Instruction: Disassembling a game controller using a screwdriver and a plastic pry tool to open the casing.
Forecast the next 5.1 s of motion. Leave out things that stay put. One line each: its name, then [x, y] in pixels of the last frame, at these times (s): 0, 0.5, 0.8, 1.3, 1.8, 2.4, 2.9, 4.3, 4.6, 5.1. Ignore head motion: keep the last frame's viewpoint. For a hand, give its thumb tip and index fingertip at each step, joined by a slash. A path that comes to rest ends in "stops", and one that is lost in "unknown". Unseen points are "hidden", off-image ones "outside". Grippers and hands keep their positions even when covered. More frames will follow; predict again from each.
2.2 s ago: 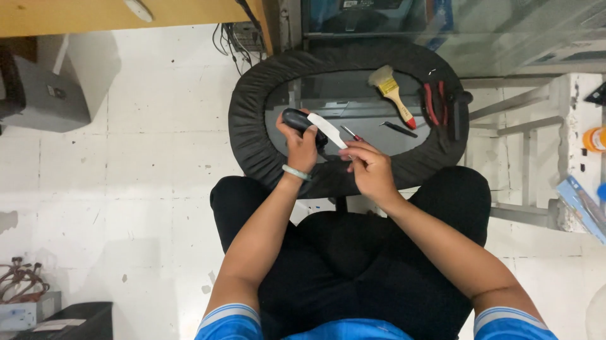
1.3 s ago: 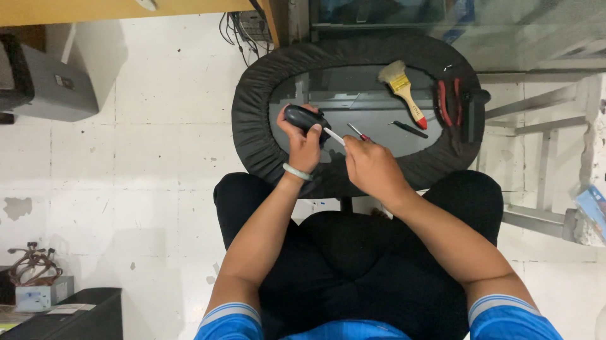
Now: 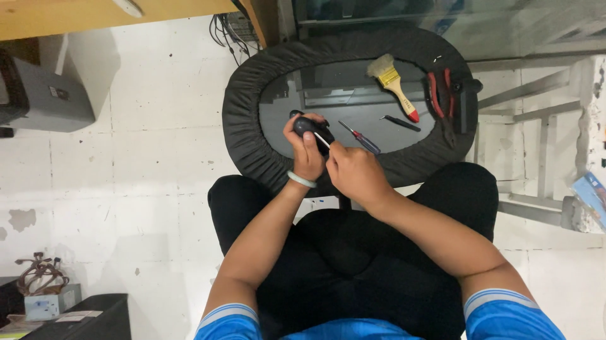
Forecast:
black game controller: [312, 131] [313, 129] [310, 124] [312, 123] [319, 123] [318, 108] [320, 104] [307, 126] [302, 123] [293, 123]
white plastic pry tool: [327, 144] [328, 139] [330, 144] [329, 145] [329, 140] [330, 137] [334, 136] [344, 135] [345, 151] [341, 159]
left hand: [306, 133]/[300, 116] [316, 132]/[308, 116] [311, 130]/[302, 113] [312, 130]/[304, 111] [318, 132]/[310, 117] [324, 132]/[314, 126] [326, 133]/[315, 122] [297, 118]/[322, 116] [283, 115]/[313, 112] [274, 121]/[309, 112]
right hand: [334, 151]/[337, 159] [337, 156]/[337, 145] [337, 156]/[337, 145] [330, 148]/[328, 150] [331, 142]/[327, 151] [333, 137]/[335, 135] [333, 133]/[333, 131] [326, 138]/[333, 123] [342, 139]/[335, 135] [336, 144]/[330, 138]

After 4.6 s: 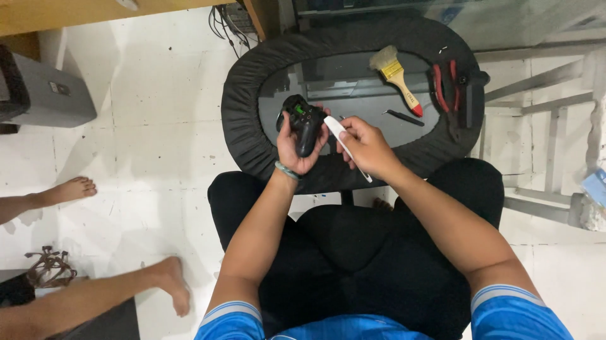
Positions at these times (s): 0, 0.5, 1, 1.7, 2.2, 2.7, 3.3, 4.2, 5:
black game controller: [302, 117] [293, 117] [291, 117] [295, 116] [295, 117] [291, 118] [284, 116] [278, 119] [285, 118]
white plastic pry tool: [346, 145] [342, 154] [344, 151] [340, 149] [341, 149] [338, 156] [343, 170] [331, 167] [341, 173]
left hand: [283, 109]/[313, 106] [274, 115]/[310, 105] [270, 118]/[303, 106] [268, 116]/[310, 102] [270, 117]/[307, 106] [267, 122]/[317, 103] [260, 124]/[310, 100] [257, 126]/[304, 102] [258, 121]/[321, 116]
right hand: [343, 134]/[336, 130] [337, 139]/[331, 132] [346, 124]/[328, 131] [334, 137]/[331, 133] [334, 137]/[332, 134] [330, 143]/[327, 136] [324, 154]/[319, 153] [320, 151]/[317, 150] [322, 154]/[317, 156]

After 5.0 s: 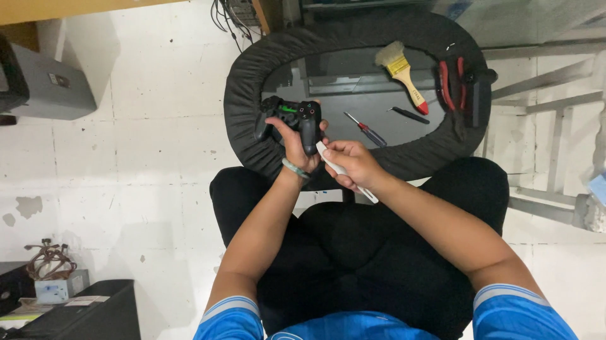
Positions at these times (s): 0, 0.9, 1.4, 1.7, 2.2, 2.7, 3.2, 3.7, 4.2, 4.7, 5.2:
black game controller: [289, 114] [287, 115] [280, 112] [285, 105] [298, 112] [301, 121] [303, 124] [306, 127] [304, 131] [309, 143] [315, 153]
white plastic pry tool: [345, 172] [345, 174] [352, 171] [355, 152] [349, 124] [347, 142] [352, 156] [353, 161] [341, 160] [353, 170] [363, 174]
left hand: [262, 117]/[326, 113] [263, 121]/[321, 105] [274, 121]/[306, 105] [295, 111]/[279, 111] [318, 117]/[292, 95] [329, 119]/[293, 106] [329, 118]/[294, 112] [332, 123]/[299, 118] [321, 124]/[293, 123] [339, 131]/[298, 129] [338, 141]/[299, 143]
right hand: [326, 152]/[321, 154] [328, 148]/[323, 155] [329, 141]/[326, 146] [341, 137]/[336, 135] [354, 133]/[349, 113] [339, 145]/[339, 127] [344, 137]/[336, 138] [345, 138]/[336, 136] [335, 138]/[328, 136] [347, 142]/[336, 142] [353, 146]/[343, 149]

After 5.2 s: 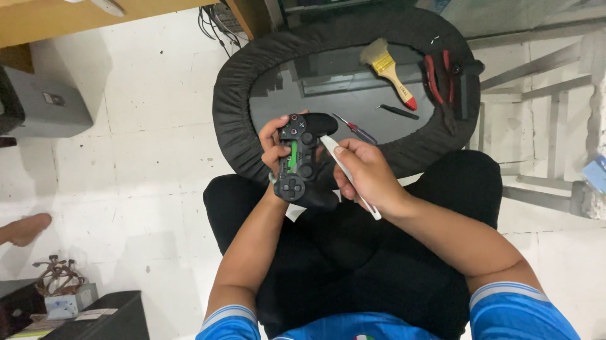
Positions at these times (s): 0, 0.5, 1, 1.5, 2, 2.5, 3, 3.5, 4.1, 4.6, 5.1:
black game controller: [300, 158] [295, 150] [286, 137] [292, 134] [293, 133] [310, 136] [308, 144] [312, 144] [320, 145] [326, 133] [331, 129]
white plastic pry tool: [349, 176] [332, 146] [374, 144] [362, 119] [360, 128] [353, 130] [346, 141] [339, 148] [347, 141] [353, 128] [359, 126]
left hand: [323, 144]/[284, 149] [314, 136]/[278, 142] [304, 139]/[284, 122] [308, 145]/[297, 120] [306, 147]/[304, 109] [315, 147]/[322, 116] [330, 159]/[310, 124] [334, 163]/[320, 124] [333, 159]/[339, 137] [326, 144]/[331, 124] [308, 130]/[314, 112]
right hand: [338, 148]/[328, 152] [327, 136]/[324, 144] [383, 110]/[351, 114] [357, 116]/[344, 114] [337, 136]/[337, 119] [328, 158]/[336, 116] [336, 153]/[327, 120] [331, 158]/[330, 140] [327, 171]/[341, 151] [333, 154]/[343, 140] [339, 150]/[346, 130]

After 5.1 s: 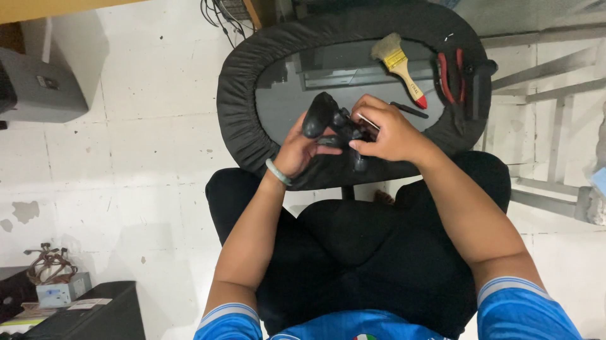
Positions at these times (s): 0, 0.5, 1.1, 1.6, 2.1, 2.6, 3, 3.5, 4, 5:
black game controller: [341, 125] [331, 111] [298, 103] [304, 102] [295, 110] [300, 113] stops
white plastic pry tool: [370, 123] [373, 102] [350, 111] [340, 117] [336, 124] [331, 130] stops
left hand: [317, 125]/[322, 107] [299, 110]/[318, 92] [298, 113]/[266, 97] [330, 124]/[283, 91] [310, 117]/[292, 90] [320, 121]/[299, 93] [322, 122]/[298, 94] [324, 120]/[300, 93] [321, 123]/[288, 100] [323, 121]/[302, 97]
right hand: [348, 147]/[356, 126] [354, 114]/[357, 79] [349, 113]/[340, 106] [345, 120]/[341, 112] [340, 128]/[336, 123] [332, 136]/[331, 131] [329, 138]/[330, 135] [331, 137]/[332, 136] [334, 135]/[334, 135] [333, 134]/[334, 129]

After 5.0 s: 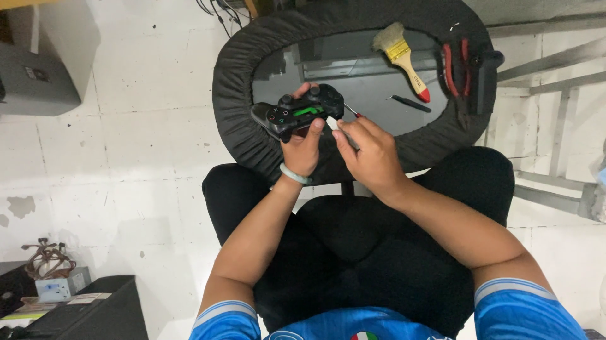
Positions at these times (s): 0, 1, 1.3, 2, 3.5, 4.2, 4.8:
black game controller: [301, 110] [308, 108] [305, 107] [290, 102] [288, 101] [291, 103] [301, 105]
white plastic pry tool: [334, 125] [342, 107] [350, 110] [367, 93] [375, 98] stops
red and dark handled screwdriver: [358, 115] [358, 115] [358, 115] [358, 115] [349, 133] [358, 134] [364, 139]
left hand: [325, 117]/[302, 92] [329, 115]/[311, 96] [318, 115]/[302, 95] [297, 104]/[286, 89] [306, 109]/[276, 86] [311, 110]/[278, 82] [319, 113]/[286, 88]
right hand: [335, 131]/[336, 126] [346, 112]/[348, 112] [356, 112]/[350, 108] [369, 101]/[373, 94] [344, 125]/[343, 124] [349, 127]/[347, 125] [344, 142]/[344, 146]

